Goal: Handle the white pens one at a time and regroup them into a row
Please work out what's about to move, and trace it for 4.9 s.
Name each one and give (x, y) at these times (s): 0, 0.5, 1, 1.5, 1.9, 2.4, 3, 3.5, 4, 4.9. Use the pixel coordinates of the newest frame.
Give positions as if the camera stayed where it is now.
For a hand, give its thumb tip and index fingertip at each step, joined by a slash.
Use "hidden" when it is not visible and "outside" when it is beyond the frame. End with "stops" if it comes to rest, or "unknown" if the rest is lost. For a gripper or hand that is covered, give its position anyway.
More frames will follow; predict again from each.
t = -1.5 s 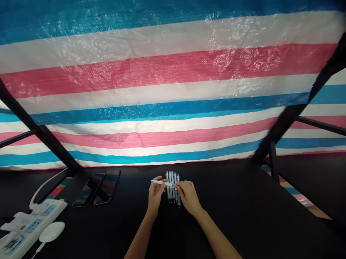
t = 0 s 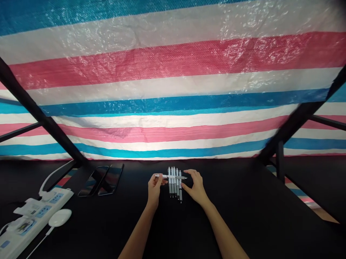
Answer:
white retractable pen with gray grip: (171, 177) (169, 177) (171, 179) (172, 179) (173, 180) (173, 181) (173, 179) (163, 174) (165, 175) (174, 177)
left hand: (162, 174)/(164, 176) (160, 175)/(161, 175) (162, 175)/(163, 176) (164, 175)/(165, 181) (163, 175)/(160, 190) (160, 173)/(157, 192) (166, 177)/(166, 181) (153, 171)/(156, 178) (156, 172)/(158, 177) (163, 174)/(165, 176)
right hand: (182, 181)/(183, 173) (182, 180)/(182, 176) (183, 182)/(183, 180) (183, 180)/(181, 179) (184, 179)/(182, 178) (184, 180)/(181, 179) (186, 177)/(183, 177) (192, 174)/(189, 174) (193, 173)/(191, 173) (187, 177)/(184, 175)

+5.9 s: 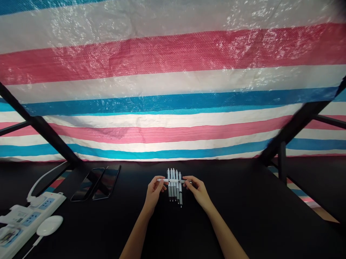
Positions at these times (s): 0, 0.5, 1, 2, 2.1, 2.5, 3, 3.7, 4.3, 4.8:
right hand: (185, 180)/(182, 179) (184, 183)/(184, 183) (185, 181)/(184, 187) (186, 180)/(185, 186) (185, 181)/(183, 181) (186, 181)/(184, 185) (185, 181)/(183, 182) (185, 181)/(185, 187) (186, 180)/(186, 189) (183, 184)/(184, 195)

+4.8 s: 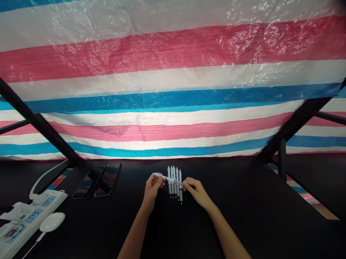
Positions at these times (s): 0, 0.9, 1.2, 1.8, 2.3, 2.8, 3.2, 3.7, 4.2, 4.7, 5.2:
white retractable pen with gray grip: (170, 180) (165, 192) (161, 193) (162, 195) (160, 191) (157, 185) (155, 180) (151, 182) stops
left hand: (162, 175)/(162, 175) (161, 176)/(160, 168) (160, 175)/(158, 165) (160, 176)/(160, 169) (159, 175)/(158, 170) (159, 175)/(155, 175) (157, 179)/(157, 175) (153, 179)/(154, 176) (151, 177)/(151, 174) (170, 185)/(173, 183) (167, 187)/(169, 186)
right hand: (183, 181)/(184, 192) (187, 177)/(186, 187) stops

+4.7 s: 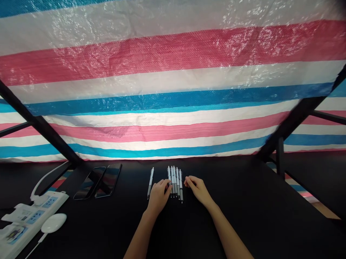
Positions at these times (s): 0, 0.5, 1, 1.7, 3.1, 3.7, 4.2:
left hand: (171, 185)/(173, 182) (167, 187)/(169, 186) (170, 179)/(164, 168) (163, 175)/(162, 168) (163, 174)/(162, 174) stops
right hand: (186, 176)/(186, 187) (186, 176)/(186, 187) (177, 186)/(177, 185) (181, 180)/(176, 182) (185, 176)/(182, 180) (185, 177)/(182, 181) (181, 183)/(181, 179)

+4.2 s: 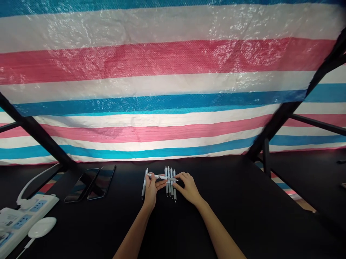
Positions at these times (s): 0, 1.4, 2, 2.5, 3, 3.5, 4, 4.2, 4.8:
white retractable pen with gray grip: (163, 178) (162, 178) (162, 179) (162, 179) (158, 176) (156, 176) (161, 178) stops
left hand: (155, 172)/(155, 174) (158, 173)/(154, 175) (162, 176)/(156, 175) (164, 176)/(157, 177) (156, 173)/(151, 174) (154, 173)/(150, 174) (159, 175)/(154, 177) (160, 175)/(156, 177) (162, 176)/(160, 177)
right hand: (174, 182)/(174, 179) (176, 179)/(174, 179) (174, 181)/(174, 181) (175, 181)/(175, 181) (179, 177)/(178, 177) (183, 175)/(181, 174) (179, 177)/(177, 177) (175, 180)/(174, 180) (175, 178)/(173, 180)

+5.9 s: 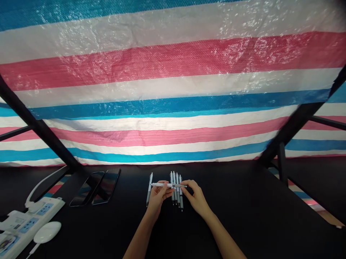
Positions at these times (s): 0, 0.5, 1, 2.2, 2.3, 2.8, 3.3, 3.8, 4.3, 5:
white retractable pen with gray grip: (169, 185) (168, 185) (168, 185) (169, 185) (169, 185) (169, 185) (169, 186) (165, 187) (167, 193) (166, 196)
left hand: (168, 182)/(168, 183) (168, 182)/(168, 183) (168, 182)/(168, 183) (169, 182)/(169, 183) (168, 182)/(168, 183) (168, 182)/(168, 182) (169, 184)/(170, 184) (163, 181)/(151, 172) (166, 183)/(159, 173) (167, 183)/(161, 172)
right hand: (182, 186)/(179, 185) (183, 186)/(180, 182) (183, 185)/(181, 185) (184, 183)/(183, 191) (183, 185)/(181, 186) (182, 186)/(180, 185) (183, 183)/(184, 195) (181, 185)/(181, 198) (202, 173)/(194, 182) (203, 172)/(195, 182)

